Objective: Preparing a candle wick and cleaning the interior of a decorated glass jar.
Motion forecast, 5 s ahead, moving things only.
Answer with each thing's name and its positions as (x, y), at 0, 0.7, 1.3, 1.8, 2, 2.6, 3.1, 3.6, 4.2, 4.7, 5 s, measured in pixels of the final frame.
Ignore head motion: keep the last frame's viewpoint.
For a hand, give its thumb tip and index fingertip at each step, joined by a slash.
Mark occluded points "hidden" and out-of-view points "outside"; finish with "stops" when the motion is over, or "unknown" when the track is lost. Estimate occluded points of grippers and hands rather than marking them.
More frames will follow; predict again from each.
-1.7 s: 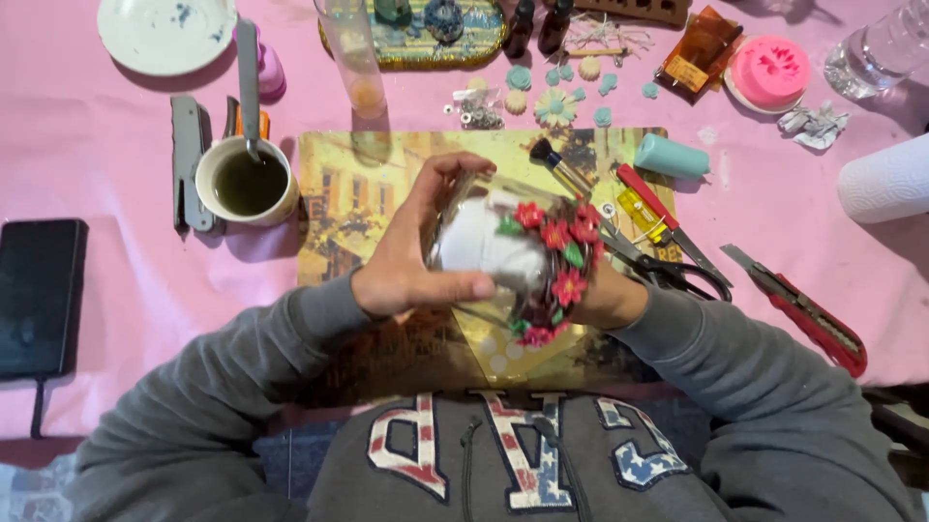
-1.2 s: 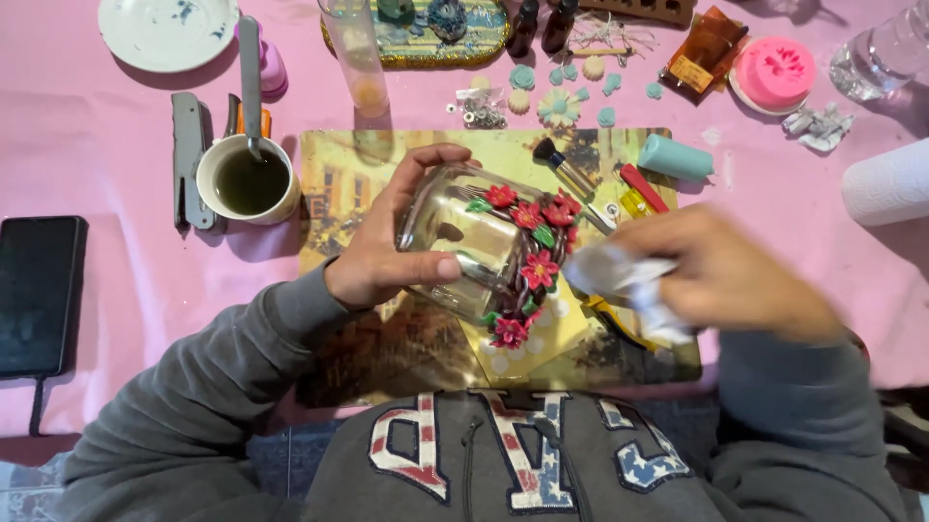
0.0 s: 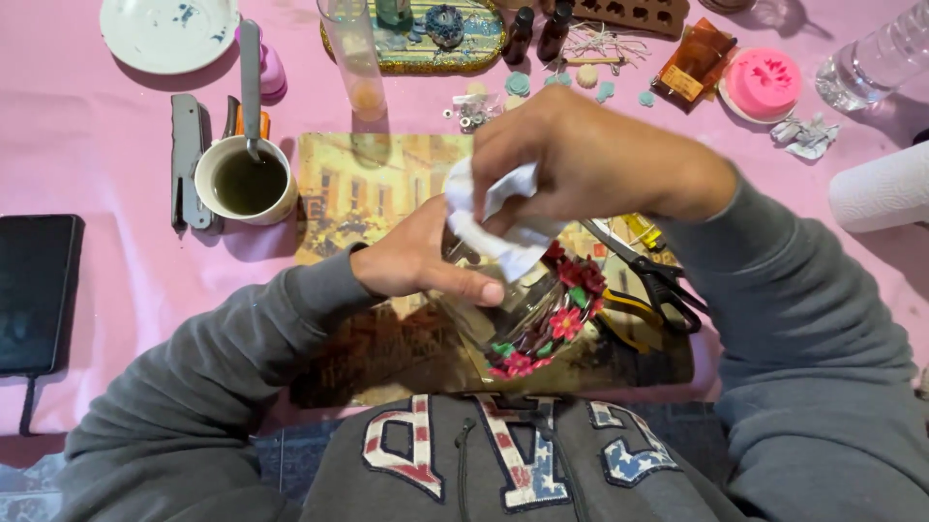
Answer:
glass jar with red flowers: (520, 297) (511, 293) (514, 289) (510, 280) (509, 280) (510, 281) (510, 283) (498, 284) (494, 272) (488, 273) (493, 279)
crumpled white paper towel: (493, 218) (510, 221) (505, 240) (519, 199) (514, 196) (511, 191) (514, 163) (513, 215) (550, 167) (550, 146) (512, 195)
left hand: (485, 298)/(515, 214) (496, 307)/(504, 165) (513, 298)/(506, 154) (508, 294)/(505, 153) (509, 295)/(503, 154) (514, 301)/(504, 167) (496, 303)/(508, 184) (494, 295)/(497, 151) (484, 288)/(486, 158) (473, 278)/(483, 159) (478, 281)/(490, 156)
right hand: (504, 232)/(480, 221) (510, 242)/(477, 235) (509, 235)/(480, 235) (516, 229)/(493, 219) (501, 242)/(488, 232) (494, 237)/(495, 235) (471, 209)/(479, 153) (527, 218)/(491, 231) (539, 174)/(519, 171) (536, 159)/(516, 144) (521, 213)/(484, 212)

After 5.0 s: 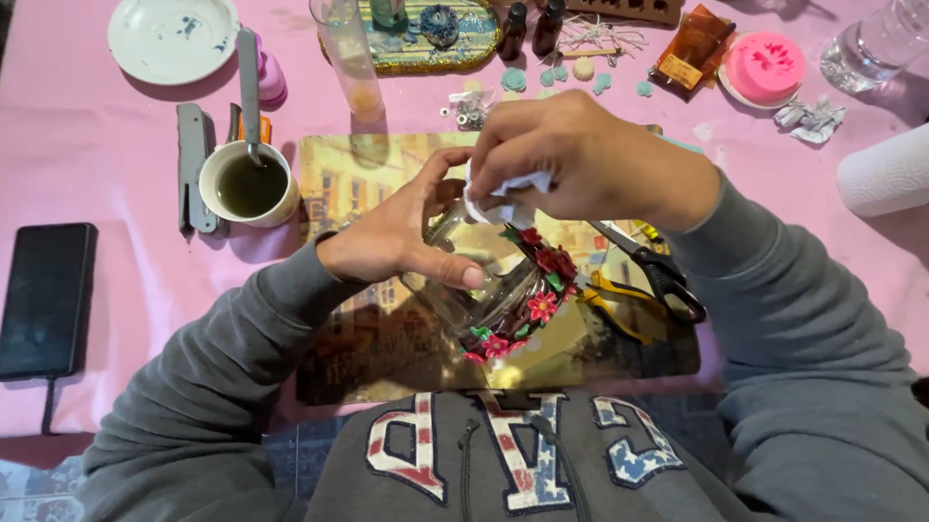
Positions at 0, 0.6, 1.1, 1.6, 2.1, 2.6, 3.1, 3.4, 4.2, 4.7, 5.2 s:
glass jar with red flowers: (491, 278) (490, 276) (487, 274) (486, 280) (476, 245) (431, 164) (453, 171) (461, 198) (464, 179) (474, 197) (464, 191)
crumpled white paper towel: (504, 194) (523, 168) (517, 179) (481, 210) (501, 106) (755, 173) (792, 130) stops
candle wick with round sticky base: hidden hidden hidden hidden hidden (609, 207) (599, 216) (610, 217) (609, 193) (634, 192) (618, 224)
left hand: (474, 282)/(486, 154) (473, 287)/(495, 160) (472, 285)/(490, 182) (450, 258)/(507, 170) (418, 211)/(473, 158) (356, 149)/(432, 160) (360, 170)/(456, 169) (375, 180)/(469, 173) (424, 213)/(427, 154) (444, 268)/(414, 173) (418, 249)/(391, 168)
right hand: (517, 211)/(478, 211) (500, 219)/(520, 204) (496, 234)/(520, 213) (507, 210)/(462, 205) (496, 119)/(483, 98) (762, 173)/(763, 162) (608, 223)/(624, 219) (612, 233)/(611, 204) (593, 208)/(594, 190) (615, 202)/(618, 179) (611, 228)/(620, 200)

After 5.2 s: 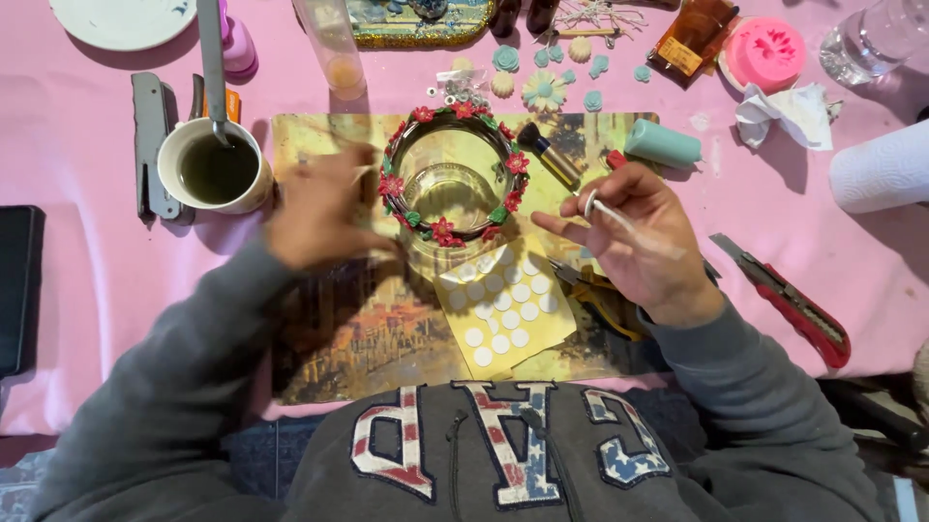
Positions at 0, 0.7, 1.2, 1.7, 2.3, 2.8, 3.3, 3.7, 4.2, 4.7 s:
candle wick with round sticky base: (610, 215) (508, 238) (526, 245) (525, 244) (529, 246) (525, 247) (524, 245) (546, 222) (566, 200) (587, 179)
round white sticker backing: hidden hidden hidden hidden hidden hidden (497, 244) (445, 269) (385, 296) (385, 296)
left hand: (402, 238)/(373, 152) (494, 257)/(495, 238) (531, 263)/(524, 244) (516, 272)/(518, 252) (515, 264)/(519, 254) (514, 268)/(511, 260) (476, 250)/(473, 245) (380, 296)/(371, 303) (400, 242)/(366, 152) (433, 259)/(423, 123)
right hand: (602, 219)/(612, 190) (540, 242)/(538, 220) (544, 257)/(529, 240) (531, 255)/(533, 241) (527, 261)/(538, 241) (528, 260)/(534, 243) (532, 246)/(524, 233) (552, 219)/(545, 211) (572, 200)/(566, 189) (597, 179)/(589, 169)

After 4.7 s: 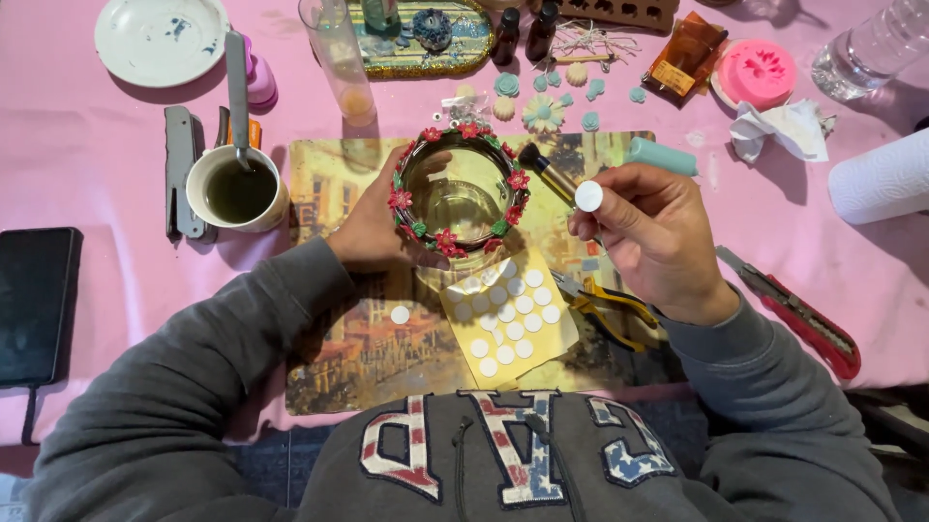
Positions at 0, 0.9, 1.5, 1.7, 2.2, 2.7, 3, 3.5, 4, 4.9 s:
glass jar with red flowers: (459, 199) (474, 199) (474, 196) (477, 194) (484, 204) (482, 195) (478, 195) (481, 195) (471, 188) (454, 189)
left hand: (442, 277)/(432, 148) (494, 239)/(475, 123) (493, 249)/(470, 124) (491, 252)/(472, 121) (489, 247)/(478, 131) (481, 257)/(473, 130) (485, 251)/(470, 125) (483, 256)/(473, 129) (487, 249)/(456, 114) (441, 254)/(437, 134)
right hand: (597, 197)/(590, 188) (505, 220)/(507, 217) (496, 206)/(507, 203) (495, 203)/(509, 204) (507, 207)/(508, 204) (506, 219)/(509, 215) (506, 206)/(507, 199) (507, 211)/(510, 211) (500, 198)/(488, 204) (472, 190)/(481, 202)

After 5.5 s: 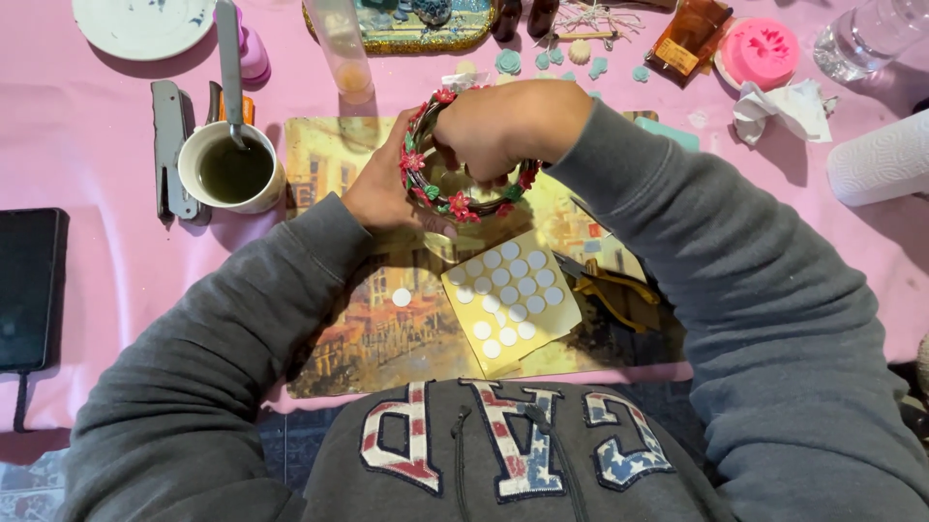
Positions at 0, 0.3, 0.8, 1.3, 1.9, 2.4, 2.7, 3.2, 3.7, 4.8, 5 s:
candle wick with round sticky base: hidden (437, 147) (439, 148) (462, 179) stops
yellow sheet of white adhesive dots: (511, 300) (511, 300) (511, 300) (511, 300) (511, 300) (526, 304) (533, 291) (515, 293) (504, 321) (495, 318) (495, 318)
left hand: (451, 234)/(444, 110) (452, 229)/(445, 108) (453, 230)/(446, 110) (451, 235)/(447, 109) (437, 261)/(417, 231) (514, 318)/(504, 279) (516, 283)/(503, 215) (495, 261)/(501, 249) (505, 301)/(494, 291) (465, 302)/(471, 287) (440, 337)/(428, 313)
right hand: (492, 173)/(486, 163) (486, 169)/(474, 172) (477, 161)/(486, 160) (508, 143)/(488, 128) (595, 256)/(592, 239) (533, 259)/(533, 231) (570, 245)/(555, 233) (531, 255)/(528, 220) (512, 292)/(509, 274) (689, 211)/(679, 195) (704, 185)/(690, 186)

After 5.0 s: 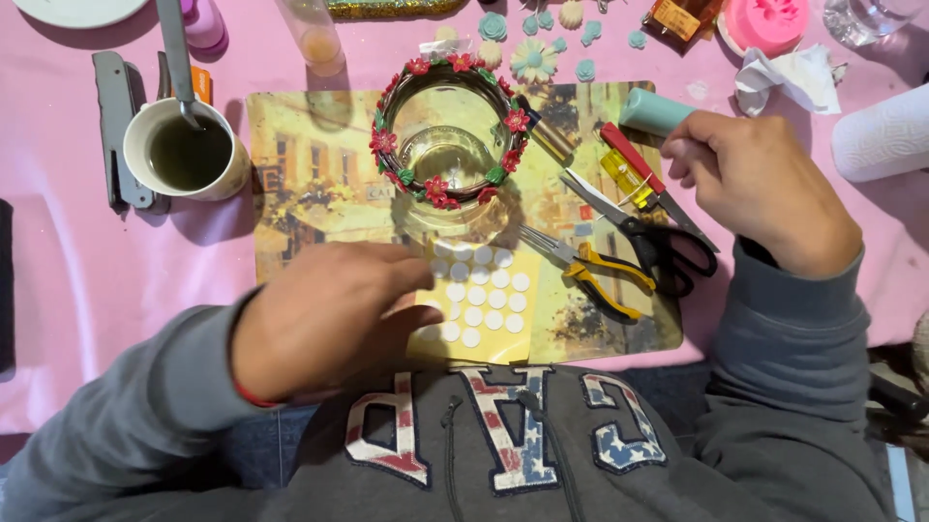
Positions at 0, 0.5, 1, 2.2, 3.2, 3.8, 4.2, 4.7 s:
left hand: (423, 317)/(410, 293) (405, 303)/(397, 277) (448, 314)/(443, 296) (382, 186)/(368, 187) (395, 235)/(378, 222) (490, 268)/(482, 262) (412, 278)/(394, 278) (460, 288)/(468, 269)
right hand: (691, 154)/(677, 155) (657, 62)/(643, 47) outside (470, 52)/(455, 46) (561, 64)/(547, 53) (532, 200)/(529, 184) (529, 189)/(521, 182) (658, 164)/(641, 139)

